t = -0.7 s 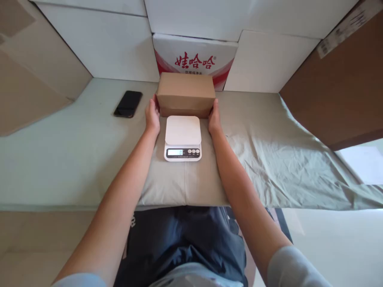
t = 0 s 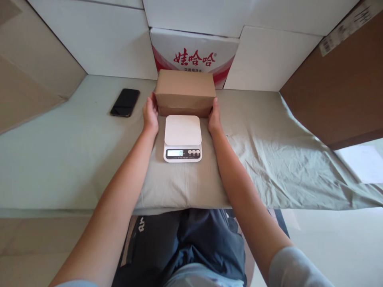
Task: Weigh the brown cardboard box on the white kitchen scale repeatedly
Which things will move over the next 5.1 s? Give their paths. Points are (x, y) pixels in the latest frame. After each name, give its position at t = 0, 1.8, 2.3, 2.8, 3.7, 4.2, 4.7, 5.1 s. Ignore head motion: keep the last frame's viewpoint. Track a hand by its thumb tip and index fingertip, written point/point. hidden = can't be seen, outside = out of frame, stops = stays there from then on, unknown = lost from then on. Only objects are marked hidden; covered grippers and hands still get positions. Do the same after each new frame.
small brown cardboard box: (186, 92) (183, 104) (185, 110) stops
right hand: (215, 96)/(203, 91) (227, 120)/(208, 104) (226, 121)/(209, 111) (226, 121)/(210, 112) (226, 123)/(210, 115) (226, 122)/(211, 112) (236, 118)/(222, 107) (237, 118)/(218, 108)

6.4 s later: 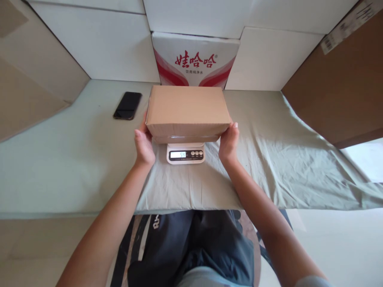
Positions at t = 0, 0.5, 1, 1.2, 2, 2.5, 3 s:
small brown cardboard box: (188, 114) (188, 114) (188, 114) (188, 114) (188, 114) (187, 114) (189, 104)
left hand: (132, 130)/(161, 123) (134, 130)/(157, 116) (134, 132)/(155, 115) (135, 131)/(153, 114) (139, 132)/(157, 119) (139, 129)/(159, 121) (123, 117)/(158, 118)
right hand: (234, 119)/(218, 108) (234, 122)/(213, 113) (234, 122)/(214, 111) (234, 122)/(215, 111) (232, 123)/(210, 114) (230, 123)/(210, 118) (237, 115)/(212, 108)

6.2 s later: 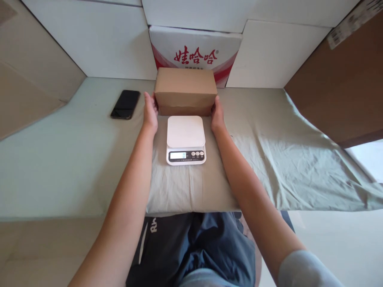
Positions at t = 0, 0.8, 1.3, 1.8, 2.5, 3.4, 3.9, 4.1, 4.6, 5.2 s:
small brown cardboard box: (186, 92) (184, 86) (188, 93) (192, 109) (190, 112) stops
left hand: (143, 86)/(162, 92) (139, 80)/(159, 90) (127, 107)/(157, 102) (142, 130)/(161, 118) (136, 132)/(160, 123) (136, 134)/(161, 127) (137, 134)/(160, 127) (139, 133)/(160, 123) (119, 130)/(142, 108) (120, 125)/(147, 103)

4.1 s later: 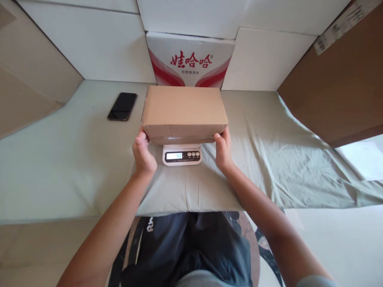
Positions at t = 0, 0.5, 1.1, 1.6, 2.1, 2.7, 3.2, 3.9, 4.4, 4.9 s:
small brown cardboard box: (185, 115) (185, 115) (185, 115) (185, 115) (185, 115) (185, 115) (185, 115) (185, 115) (184, 91) (181, 93)
left hand: (135, 134)/(157, 124) (115, 131)/(140, 110) (117, 126)/(144, 105) (118, 125)/(145, 106) (120, 125)/(148, 109) (123, 124)/(147, 109) (124, 124)/(147, 111) (134, 124)/(157, 115) (118, 96)/(152, 93) (140, 87)/(159, 88)
right hand: (213, 134)/(208, 119) (229, 126)/(222, 113) (235, 120)/(221, 111) (230, 121)/(216, 112) (229, 124)/(215, 113) (226, 125)/(212, 114) (225, 124)/(209, 114) (222, 127)/(209, 116) (227, 106)/(211, 94) (210, 94)/(202, 92)

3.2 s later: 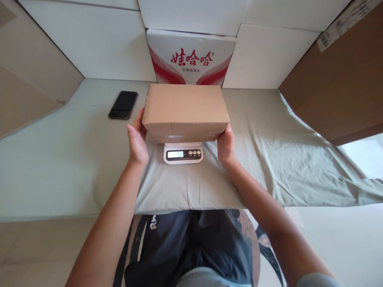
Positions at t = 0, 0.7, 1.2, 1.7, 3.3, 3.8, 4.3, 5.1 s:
small brown cardboard box: (186, 113) (186, 113) (186, 89) (182, 91) (183, 95) (183, 94) (181, 91) (185, 110)
left hand: (126, 123)/(148, 109) (135, 123)/(159, 114) (120, 94)/(153, 91) (141, 86)/(159, 86) unknown
right hand: (226, 123)/(210, 112) (223, 126)/(210, 114) (228, 104)/(212, 92) (211, 92)/(203, 90) (219, 95)/(209, 91) (213, 97)/(203, 95) (210, 94)/(200, 92) (223, 123)/(207, 116)

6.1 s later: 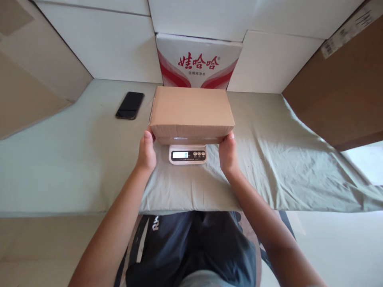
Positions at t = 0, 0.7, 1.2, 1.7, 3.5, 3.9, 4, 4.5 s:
small brown cardboard box: (191, 116) (192, 115) (192, 116) (192, 116) (191, 116) (192, 113) (192, 109) (188, 89)
left hand: (140, 130)/(163, 124) (143, 131)/(163, 122) (138, 129)/(156, 114) (138, 126)/(157, 114) unknown
right hand: (225, 129)/(213, 125) (228, 128)/(214, 120) (238, 126)/(223, 115) (237, 125)/(219, 115) (230, 126)/(214, 122) (230, 127)/(215, 119) (232, 123)/(215, 117) (220, 92)/(209, 87)

